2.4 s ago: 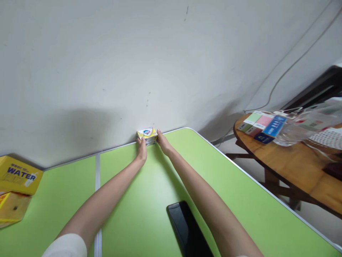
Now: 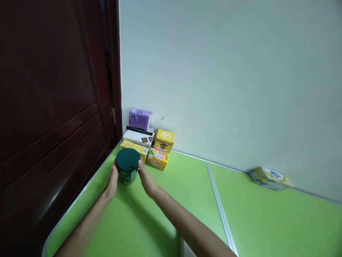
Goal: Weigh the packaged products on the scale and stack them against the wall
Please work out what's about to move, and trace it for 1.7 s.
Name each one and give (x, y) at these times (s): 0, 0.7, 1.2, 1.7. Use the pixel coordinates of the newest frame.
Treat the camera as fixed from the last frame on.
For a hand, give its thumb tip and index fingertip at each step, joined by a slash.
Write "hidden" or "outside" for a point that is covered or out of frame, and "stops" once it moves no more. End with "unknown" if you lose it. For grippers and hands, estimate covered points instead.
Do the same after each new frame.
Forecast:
green round tub with lid: (128, 166) outside outside outside
right hand: (141, 159)/(138, 152) outside/(255, 240) outside outside

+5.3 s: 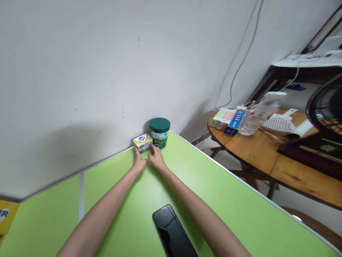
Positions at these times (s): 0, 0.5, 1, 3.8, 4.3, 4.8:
purple tissue pack: outside outside outside (134, 177) (135, 134) (138, 133)
left hand: (148, 159)/(136, 144) (142, 167)/(136, 152) unknown
right hand: (149, 155)/(149, 143) (146, 168)/(142, 158) unknown

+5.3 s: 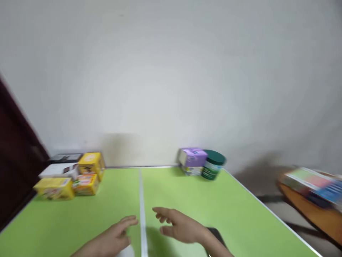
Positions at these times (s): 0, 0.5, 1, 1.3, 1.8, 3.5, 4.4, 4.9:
orange wrapped soap bar: (85, 184) (85, 184) (86, 186) (87, 194) outside (170, 225) (172, 168) (173, 164)
left hand: (128, 242)/(139, 220) (65, 223)/(77, 205) (67, 211)/(76, 194) (63, 214)/(69, 197) outside/(94, 245) (160, 233)/(154, 207) (169, 167)/(161, 165) (169, 163)/(163, 158)
right hand: (162, 230)/(153, 208) (75, 215)/(72, 207) (86, 192)/(90, 176) (88, 200)/(92, 186) outside/(104, 247) (196, 256)/(191, 219) (180, 176)/(180, 169) (177, 174)/(178, 164)

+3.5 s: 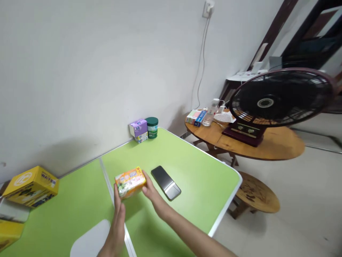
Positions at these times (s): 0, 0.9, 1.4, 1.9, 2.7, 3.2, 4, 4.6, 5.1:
orange wrapped soap bar: (131, 183) (128, 144) stops
long yellow snack box: (10, 234) (10, 234) (10, 234) (10, 234) outside (58, 234) (78, 254) (135, 170) (145, 141)
left hand: (123, 193)/(117, 181) (124, 145)/(119, 146) (124, 141)/(119, 140) (103, 193)/(111, 190) outside outside outside (126, 196)/(117, 174) unknown
right hand: (143, 188)/(142, 170) (134, 147)/(134, 142) (132, 147)/(132, 139) (120, 194)/(110, 190) outside/(11, 223) (66, 247)/(64, 211) (118, 252)/(122, 213) (153, 180)/(148, 158) (154, 143)/(152, 133)

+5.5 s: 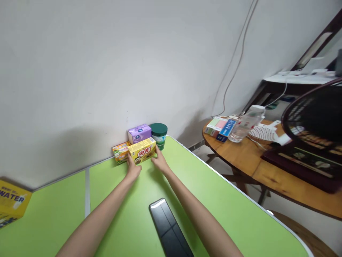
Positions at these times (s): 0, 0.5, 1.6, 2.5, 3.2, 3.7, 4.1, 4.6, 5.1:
yellow cube-shaped box: (14, 202) (14, 202) (25, 196) outside outside (139, 209) (179, 163) (170, 147) (166, 149)
left hand: (141, 168)/(128, 152) outside/(101, 237) outside unknown
right hand: (152, 159)/(152, 144) outside/(106, 237) outside outside outside outside/(139, 237) (190, 177)/(185, 168) (175, 154)/(173, 148) (144, 250)/(139, 224)

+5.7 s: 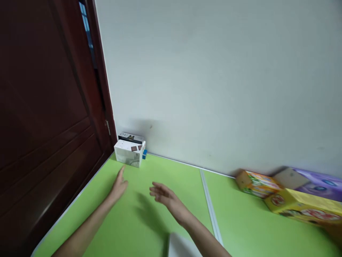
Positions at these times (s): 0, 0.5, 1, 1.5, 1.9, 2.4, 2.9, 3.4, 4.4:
white box with brown squares: (129, 153) (131, 156) (191, 224) outside outside outside outside outside hidden
left hand: (126, 181)/(124, 166) (122, 163)/(118, 149) outside/(150, 214) outside/(141, 228) unknown
right hand: (156, 196)/(152, 183) (136, 169)/(141, 155) outside/(236, 236) outside outside outside outside outside (140, 151)/(145, 142)

